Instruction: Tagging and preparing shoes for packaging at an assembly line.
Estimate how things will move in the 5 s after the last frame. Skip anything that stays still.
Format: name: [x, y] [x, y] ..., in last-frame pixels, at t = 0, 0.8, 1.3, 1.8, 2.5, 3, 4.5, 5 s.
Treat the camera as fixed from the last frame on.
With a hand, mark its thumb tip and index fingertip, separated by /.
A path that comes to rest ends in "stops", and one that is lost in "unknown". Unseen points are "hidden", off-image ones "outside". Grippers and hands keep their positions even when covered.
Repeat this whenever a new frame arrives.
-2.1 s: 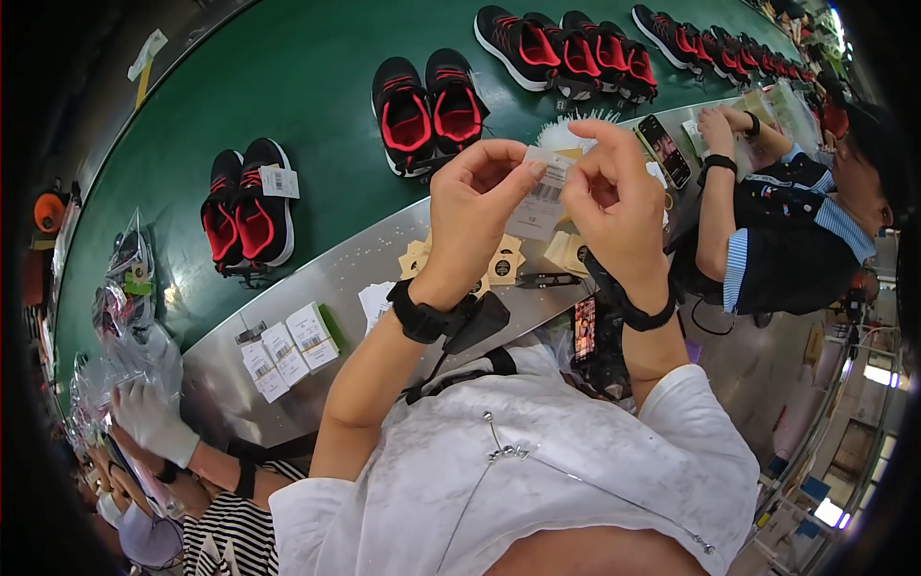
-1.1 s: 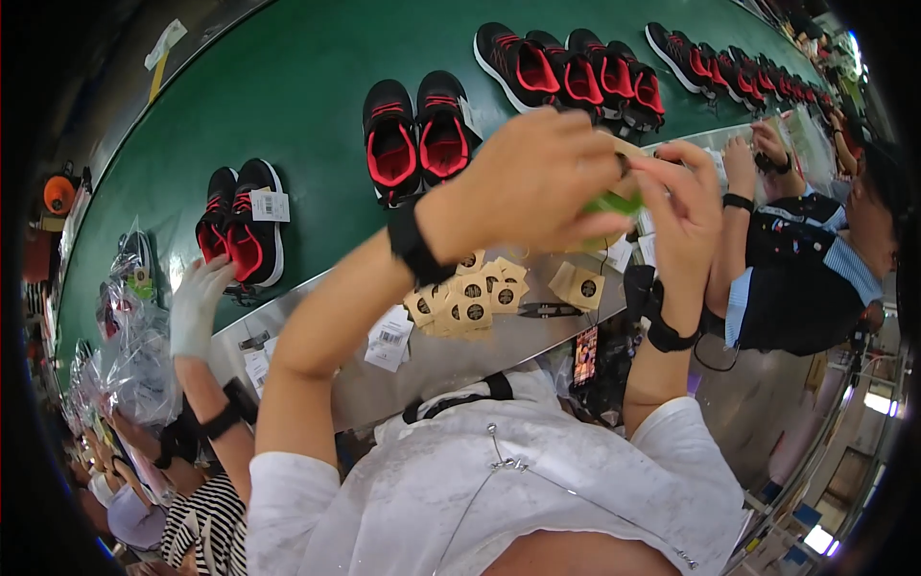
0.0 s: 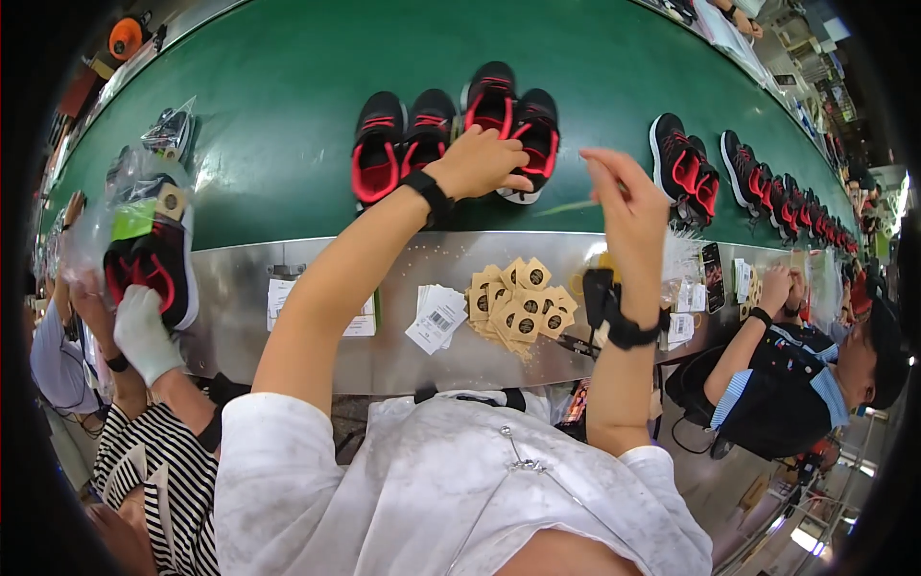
white barcode hang tag set with green and kraft cards: [570, 207] [530, 151] [515, 131] [492, 104] [478, 117] [468, 122] [448, 120] [448, 120]
pair of black and red sneakers: [511, 130] [470, 129] [456, 131] [424, 132] stops
white barcode hang tag set with green and kraft cards: hidden hidden hidden hidden hidden hidden [518, 321] [614, 303]
left hand: [528, 188]/[514, 167] [494, 109]/[498, 107] [490, 93]/[490, 91] [474, 81]/[480, 80] [482, 87]/[477, 66] [466, 89]/[473, 67] [514, 298]/[512, 290] [614, 288]/[607, 283]
right hand: [598, 164]/[590, 150] [523, 107]/[519, 106] [517, 95]/[530, 92] [515, 81]/[507, 80] [495, 82]/[483, 84] [474, 86]/[471, 88] [565, 309]/[552, 288] [706, 289]/[700, 285]

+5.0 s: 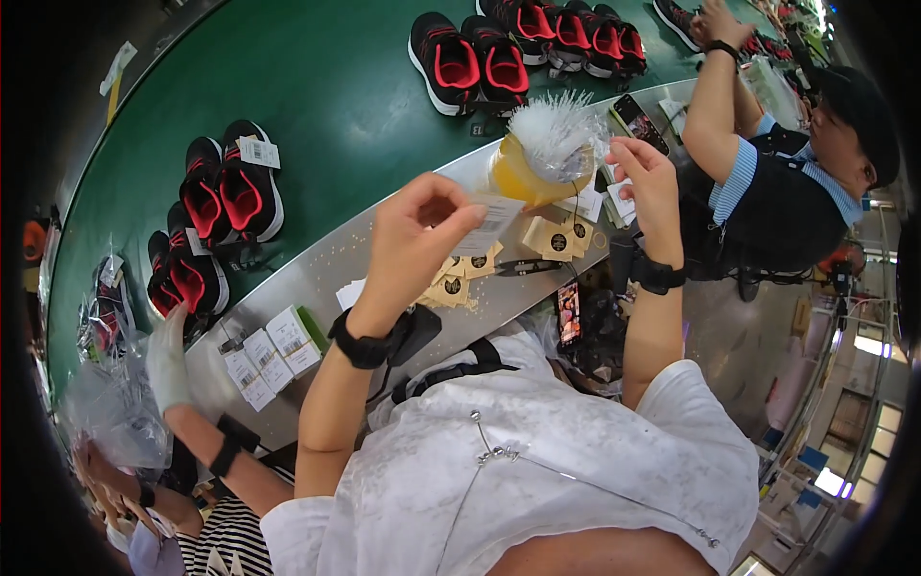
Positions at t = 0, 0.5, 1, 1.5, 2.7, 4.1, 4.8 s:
white barcode hang tag set with green and kraft cards: [485, 225] [529, 184] [563, 154] hidden [491, 169] hidden [555, 17]
pair of black and red sneakers: [468, 65] [468, 65] [468, 65] [468, 65] [468, 65] [303, 85] [275, 79]
pair of black and red sneakers: [540, 29] [540, 29] [540, 29] [540, 29] [540, 29] [540, 29] [413, 46]
left hand: [475, 209]/[466, 208] [568, 149]/[566, 142] [570, 143]/[565, 138] [571, 158]/[571, 147] [484, 145]/[479, 130] [383, 77]/[362, 61] [462, 98]/[437, 93]
right hand: [616, 148]/[609, 147] [706, 116]/[701, 111] [630, 158]/[627, 139] [682, 161]/[672, 157] [527, 156]/[516, 100] [716, 106]/[712, 99] outside

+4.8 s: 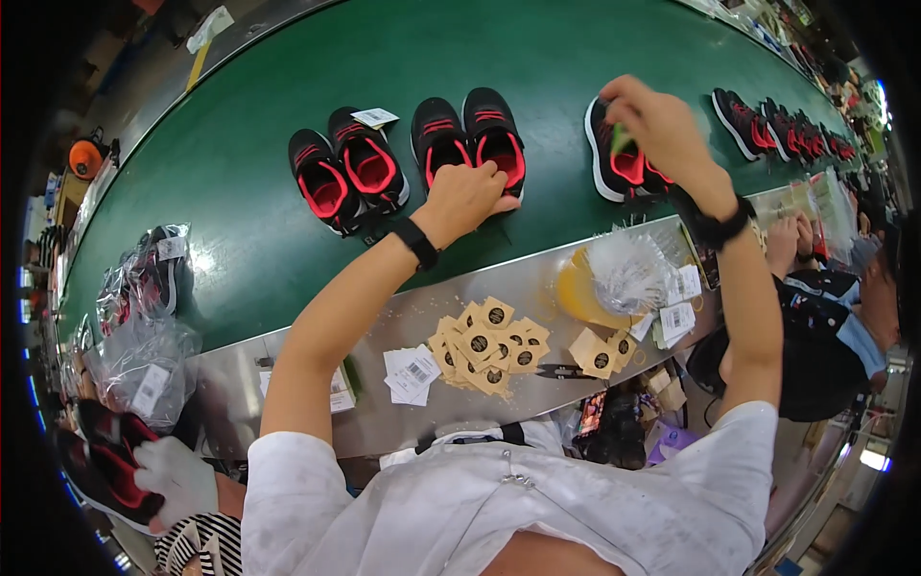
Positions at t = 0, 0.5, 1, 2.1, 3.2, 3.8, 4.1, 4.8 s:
white barcode hang tag set with green and kraft cards: [622, 140] [503, 123] hidden [471, 142] hidden [424, 145] stops
pair of black and red sneakers: [469, 147] [456, 169] [442, 164] [399, 191] stops
small stack of kraft logo tags: [622, 347] [622, 347] [622, 347] [622, 347] [622, 347] [617, 358] [638, 353] [528, 380]
left hand: [516, 197]/[491, 186] [474, 128]/[479, 130] [468, 124]/[473, 121] [452, 112]/[446, 96] [452, 160]/[458, 145] [483, 299]/[489, 288] [500, 327]/[507, 315] [524, 392]/[551, 359]
right hand: [619, 108]/[608, 95] [508, 121]/[500, 119] [478, 120]/[479, 117] [462, 105]/[459, 107] [775, 160]/[761, 157] [618, 368]/[624, 349] [646, 358]/[652, 347] [545, 386]/[555, 372]

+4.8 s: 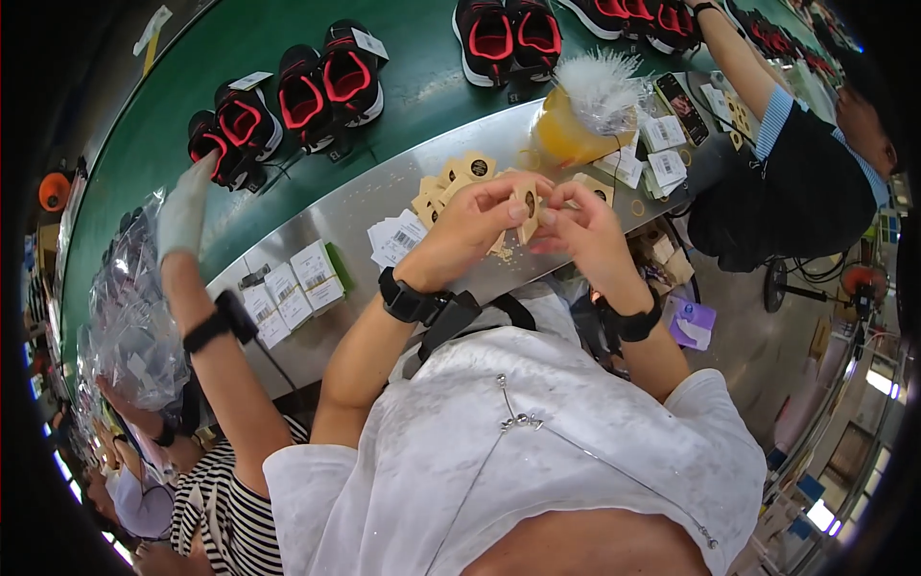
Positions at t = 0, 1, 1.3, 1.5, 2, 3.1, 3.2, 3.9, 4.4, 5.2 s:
small stack of kraft logo tags: [527, 210] [495, 242] [436, 204] [445, 214] [477, 227] [494, 230] [495, 230] [493, 215] [424, 201] [454, 208]
black thread snips: hidden hidden [542, 223] [545, 227] [523, 221] [527, 228] [528, 227] [507, 205] [530, 167] [476, 204]
left hand: [525, 208]/[546, 190] [494, 221]/[518, 225] [422, 191]/[459, 190] [426, 194]/[466, 192] [457, 212]/[502, 203] [509, 243]/[524, 217] [513, 244]/[523, 216] [488, 207]/[493, 192] [399, 177]/[446, 176] [429, 186]/[470, 182]
right hand: [547, 221]/[554, 207] [499, 260]/[515, 241] [546, 237]/[550, 215] [562, 239]/[564, 227] [539, 232]/[533, 217] [530, 235]/[533, 224] [528, 234]/[531, 223] [488, 237]/[493, 181] [515, 194]/[532, 158] [462, 233]/[454, 181]

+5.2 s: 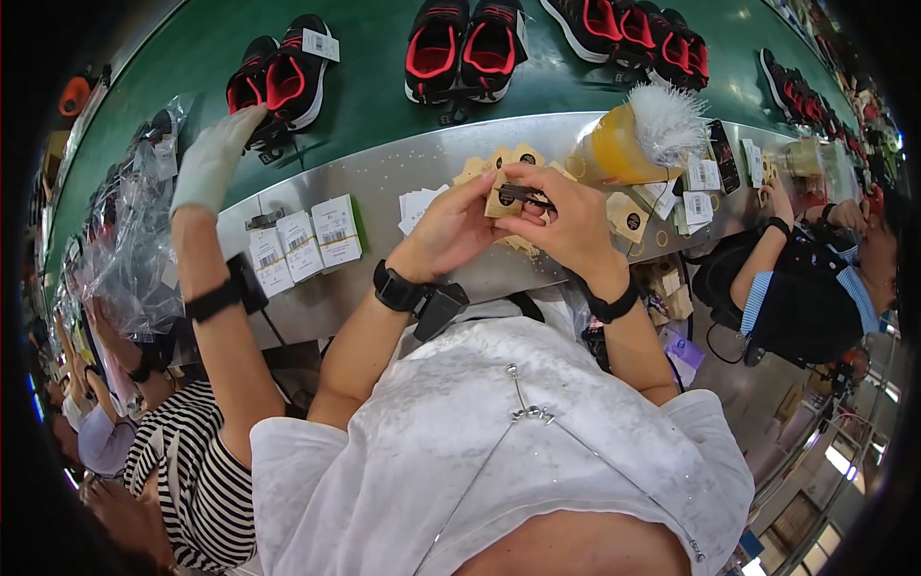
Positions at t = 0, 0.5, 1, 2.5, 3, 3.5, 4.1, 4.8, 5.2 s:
black thread snips: [527, 196] [536, 186] [538, 188] hidden [648, 234] stops
single kraft logo tag: hidden hidden hidden [541, 222] [530, 231] [534, 240] [541, 216] [623, 167] [684, 157]
white barcode hang tag: hidden hidden hidden hidden [437, 216] [420, 219] [508, 231] [608, 175] [669, 166]
left hand: [483, 167]/[522, 173] [478, 162]/[521, 180] [499, 184]/[524, 202] [498, 212]/[496, 180] [433, 215]/[412, 212] [411, 209]/[415, 208] [492, 210]/[492, 204] [604, 168]/[614, 145] [674, 152]/[681, 129]
right hand: [505, 220]/[513, 168] [535, 189]/[540, 180] [540, 192]/[546, 185] [554, 227]/[557, 224] [541, 230]/[543, 214] [549, 233]/[549, 211] [558, 220]/[560, 204] [707, 133]/[706, 126] [824, 191]/[820, 180]

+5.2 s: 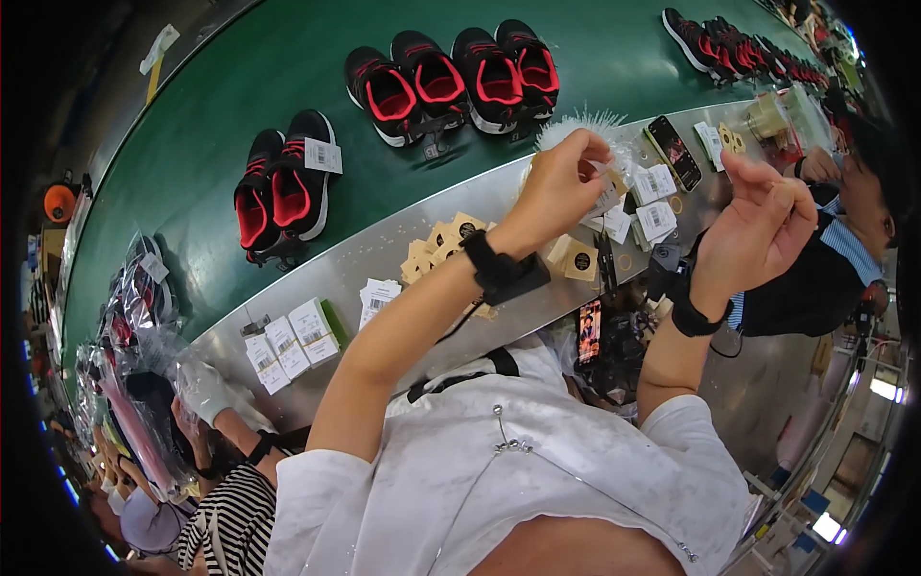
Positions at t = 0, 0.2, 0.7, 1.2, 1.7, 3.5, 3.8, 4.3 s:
single kraft logo tag: [612, 186] [572, 173] [516, 175] [510, 181] [496, 206] [463, 231] [392, 194] hidden
white barcode hang tag: [599, 199] [551, 203] [503, 216] [488, 223] [490, 211] [462, 221] [389, 196] hidden
pair of black and red sneakers: [406, 88] [406, 88] [406, 88] [406, 88] [406, 88] [298, 133] [297, 144] [317, 154]
left hand: [600, 183]/[602, 155] [559, 184]/[550, 159] [501, 188]/[488, 171] [484, 196]/[474, 181] [483, 220]/[473, 202] [373, 146]/[358, 140] [342, 163]/[333, 157] [329, 116]/[340, 109]
right hand: [774, 184]/[767, 171] [667, 166]/[666, 142] [546, 198]/[536, 152] [529, 205]/[515, 167] [515, 209]/[501, 178] [465, 168]/[455, 151] [385, 149]/[378, 145] [361, 98]/[362, 91]

